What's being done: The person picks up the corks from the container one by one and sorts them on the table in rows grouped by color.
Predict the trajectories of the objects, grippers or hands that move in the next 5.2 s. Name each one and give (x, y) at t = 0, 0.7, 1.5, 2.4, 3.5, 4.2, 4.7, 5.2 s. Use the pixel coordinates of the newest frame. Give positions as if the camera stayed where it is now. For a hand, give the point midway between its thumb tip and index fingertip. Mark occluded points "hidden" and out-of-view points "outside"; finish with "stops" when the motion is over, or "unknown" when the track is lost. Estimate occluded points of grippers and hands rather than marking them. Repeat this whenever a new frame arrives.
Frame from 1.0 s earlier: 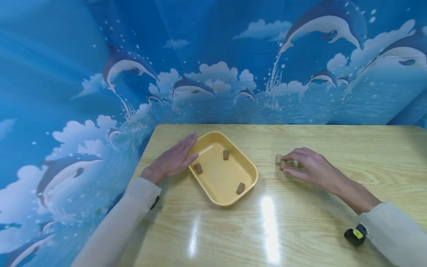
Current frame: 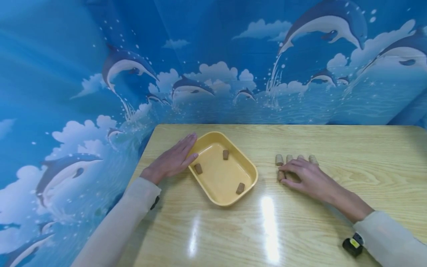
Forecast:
right hand: (280, 177) (279, 179) (279, 178) (272, 169) (240, 171) (235, 186) (240, 191) (235, 189)

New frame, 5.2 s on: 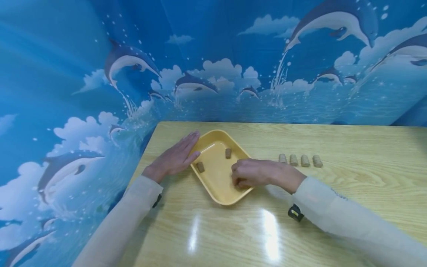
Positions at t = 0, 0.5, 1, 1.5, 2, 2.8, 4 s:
dark brown cork: (238, 185) (234, 182) (236, 173) (251, 169) (268, 165) (289, 166) (297, 179)
right hand: (238, 189) (234, 185) (235, 176) (250, 170) (265, 170) (286, 168) (294, 180)

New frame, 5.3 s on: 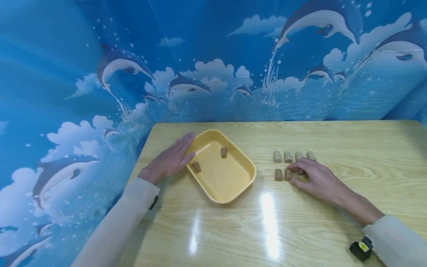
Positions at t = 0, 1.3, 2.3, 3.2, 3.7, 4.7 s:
right hand: (288, 175) (289, 175) (274, 157) (241, 149) (228, 150) (216, 151)

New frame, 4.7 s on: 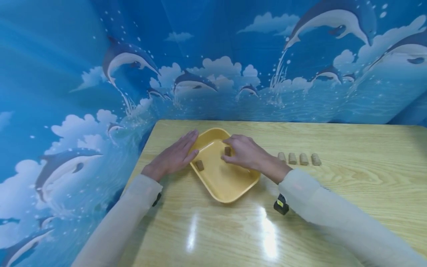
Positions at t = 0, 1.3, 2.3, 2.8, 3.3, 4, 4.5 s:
dark brown cork: (228, 151) hidden (224, 165) (223, 170) (225, 173) (224, 172) (230, 169)
right hand: (221, 150) (225, 149) (224, 164) (222, 171) (226, 175) (224, 173) (230, 173)

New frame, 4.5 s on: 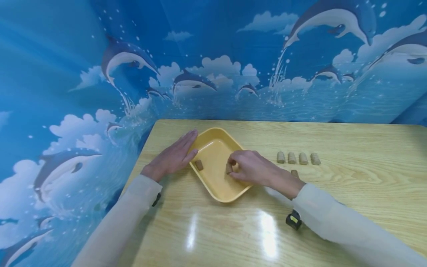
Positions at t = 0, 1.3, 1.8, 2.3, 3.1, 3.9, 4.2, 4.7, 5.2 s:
dark brown cork: (229, 168) (259, 158) (282, 160) (301, 161) (309, 172) (308, 175) stops
right hand: (229, 173) (258, 164) (280, 163) (300, 164) (309, 174) (306, 177) stops

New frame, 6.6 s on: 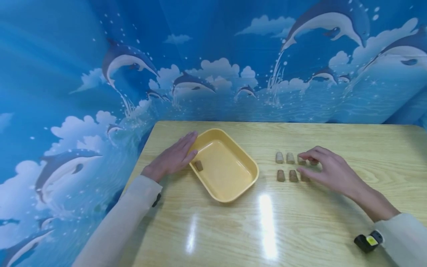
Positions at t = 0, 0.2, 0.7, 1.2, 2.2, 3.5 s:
right hand: (298, 164) (288, 160) (267, 151) (248, 151) (218, 157) (200, 161)

